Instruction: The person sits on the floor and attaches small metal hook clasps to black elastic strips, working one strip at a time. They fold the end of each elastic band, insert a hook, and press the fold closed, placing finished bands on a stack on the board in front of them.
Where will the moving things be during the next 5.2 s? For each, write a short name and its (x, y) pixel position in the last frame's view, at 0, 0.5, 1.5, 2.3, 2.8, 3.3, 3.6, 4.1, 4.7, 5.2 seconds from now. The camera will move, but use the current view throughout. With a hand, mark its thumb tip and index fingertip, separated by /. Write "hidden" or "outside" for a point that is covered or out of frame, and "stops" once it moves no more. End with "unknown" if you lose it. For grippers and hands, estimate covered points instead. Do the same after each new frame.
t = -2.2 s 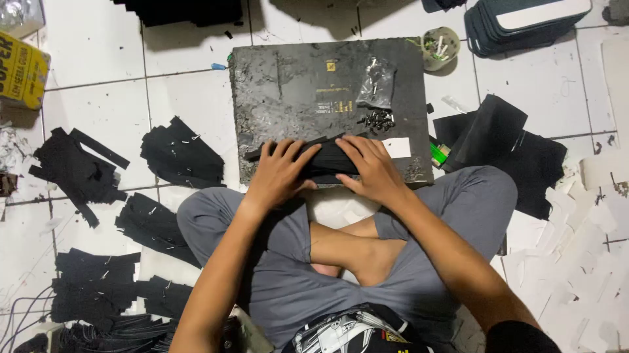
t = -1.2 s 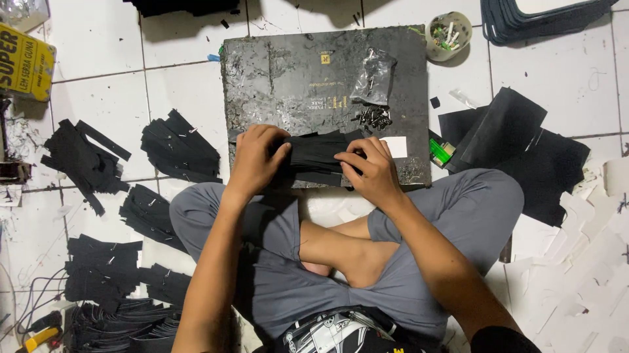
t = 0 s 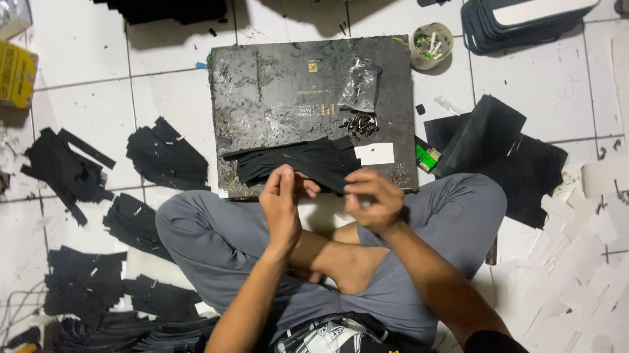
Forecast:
black fabric strip: (316, 175) (322, 162) (335, 181) (298, 181) (306, 174) (358, 167) (358, 165) (355, 167) (332, 175) (327, 175)
small metal clasp: hidden hidden hidden hidden hidden hidden hidden (367, 149) (356, 154) (348, 149)
left hand: (286, 174)/(297, 169) (317, 170)/(316, 166) (333, 164)/(337, 166) (292, 159)/(294, 165) (298, 161)/(299, 161) (349, 154)/(351, 153) (350, 152)/(352, 152) (349, 153)/(351, 153) (325, 160)/(329, 160) (322, 160)/(323, 159)
right hand: (345, 190)/(346, 189) (341, 170)/(336, 154) (344, 166)/(344, 164) (312, 179)/(300, 157) (355, 156)/(350, 144) (370, 146)/(371, 141) (365, 140)/(366, 137) (384, 143)/(379, 143) (364, 153)/(358, 147) (353, 151)/(350, 139)

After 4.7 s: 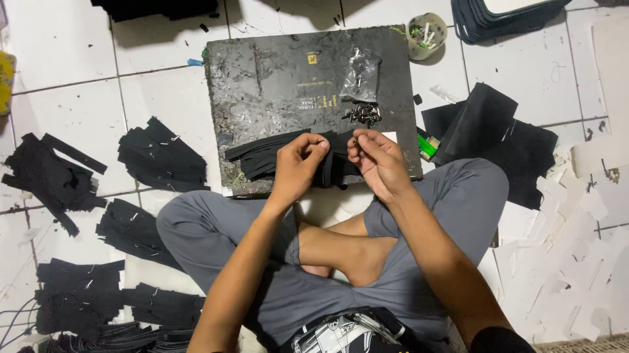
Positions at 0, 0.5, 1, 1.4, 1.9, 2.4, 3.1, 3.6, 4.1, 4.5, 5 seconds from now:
black fabric strip: (332, 162) (327, 163) (327, 163) (333, 159) (332, 158) (332, 164) (332, 170) (336, 174) stops
small metal clasp: (355, 140) (345, 136) (352, 134) (348, 135) (341, 140) (342, 148) (336, 163) stops
left hand: (325, 147)/(328, 147) (320, 149)/(322, 147) (326, 128)/(327, 129) (329, 135)/(330, 136) (331, 149)/(335, 137) (325, 154)/(326, 153) (328, 169)/(328, 160) (326, 171)/(327, 170) (330, 172)/(328, 172) (331, 171)/(331, 172) (326, 168)/(326, 170)
right hand: (363, 138)/(357, 132) (351, 137)/(347, 126) (357, 134)/(351, 124) (355, 138)/(349, 130) (351, 140)/(346, 134) (349, 148)/(344, 141) (341, 164)/(342, 156) (341, 166)/(342, 158) (338, 171)/(339, 163) (339, 167)/(339, 158) (338, 167)/(335, 163)

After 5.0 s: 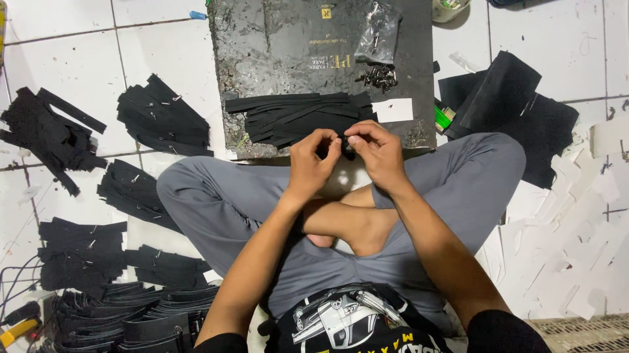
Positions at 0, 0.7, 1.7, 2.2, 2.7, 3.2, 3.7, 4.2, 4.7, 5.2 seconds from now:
small metal clasp: (346, 138) (349, 137) hidden hidden hidden hidden hidden (346, 113) stops
left hand: (337, 139)/(336, 142) (339, 140)/(338, 141) (345, 146)/(343, 143) (346, 145)/(347, 140) (346, 148)/(350, 148) (346, 145)/(349, 146) (342, 142)/(345, 140) (340, 126)/(342, 122) (345, 128)/(347, 129) (342, 128)/(345, 128)
right hand: (349, 139)/(346, 135) (352, 136)/(348, 134) (353, 135)/(352, 132) (348, 139)/(346, 131) (351, 142)/(350, 140) (348, 141)/(347, 136) (344, 142)/(343, 131) (346, 120)/(344, 111) stops

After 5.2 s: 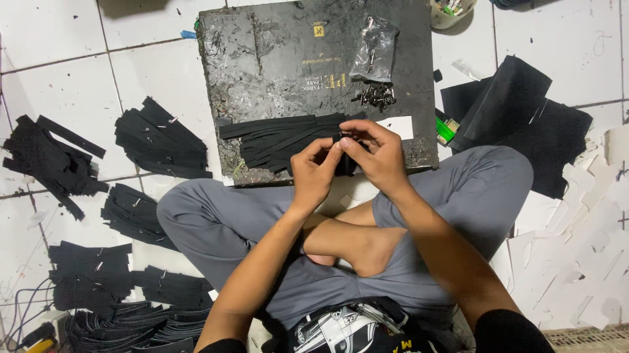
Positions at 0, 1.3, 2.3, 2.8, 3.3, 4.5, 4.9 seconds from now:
black fabric strip: (344, 157) (345, 157) (330, 145) (319, 143) (320, 142) (287, 123) (249, 46)
small metal clasp: (345, 134) hidden hidden (331, 150) hidden (288, 120) (250, 49)
left hand: (339, 145)/(343, 145) (342, 149)/(344, 151) (320, 142)/(320, 141) (292, 133)/(295, 136) (297, 138)/(298, 135) (244, 123)/(239, 123) (212, 81)/(201, 62)
right hand: (342, 143)/(342, 132) (344, 143)/(344, 143) (345, 156)/(341, 134) (347, 153)/(341, 144) (339, 162)/(335, 143) (341, 116)/(341, 102) (305, 62)/(296, 33)

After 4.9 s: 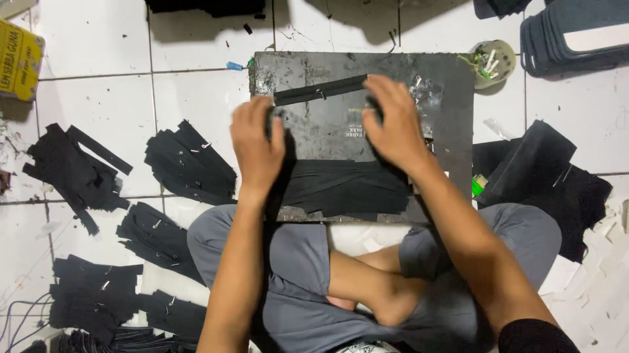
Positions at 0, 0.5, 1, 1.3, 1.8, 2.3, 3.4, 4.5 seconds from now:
black fabric strip: (320, 90) (318, 89) (322, 83) (331, 78) stops
small metal clasp: (320, 93) (318, 92) (320, 87) (330, 81) stops
black fabric strip: hidden hidden hidden hidden (377, 175) (382, 192) (383, 197) (386, 208)
left hand: (278, 117)/(272, 99) (316, 122)/(294, 91) (308, 115)/(290, 85) (314, 127)/(308, 105) (351, 179)/(349, 170) (357, 184)/(370, 180) (370, 202)/(377, 188) (380, 199)/(383, 201)
right hand: (367, 109)/(364, 83) (328, 126)/(342, 95) (326, 125)/(343, 95) (376, 156)/(373, 143) (412, 185)/(407, 181) (402, 198)/(392, 197) (385, 214)/(386, 217) (392, 204)/(391, 197)

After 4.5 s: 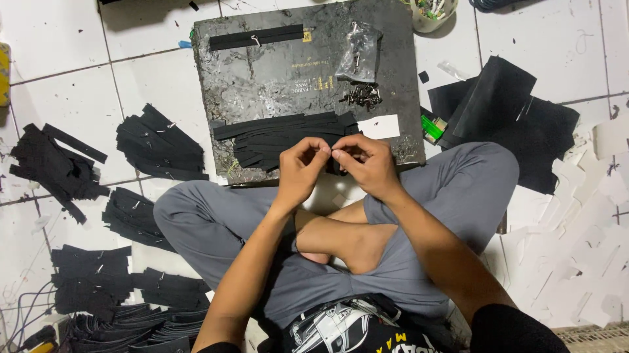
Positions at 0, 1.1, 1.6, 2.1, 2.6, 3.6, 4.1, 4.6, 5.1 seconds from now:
black fabric strip: (332, 160) (343, 147) (342, 150) (328, 155) (322, 154) (334, 156) stops
small metal clasp: hidden hidden hidden (377, 112) (352, 136) (338, 146) stops
left hand: (325, 151)/(328, 153) (334, 127)/(337, 130) (331, 139)/(333, 141) (317, 141)/(320, 144) (313, 142)/(314, 145) (328, 150)/(327, 151) stops
right hand: (338, 155)/(336, 149) (381, 111)/(380, 106) (370, 110)/(374, 108) (379, 117)/(384, 109) (358, 136)/(355, 127) (339, 148)/(339, 141) stops

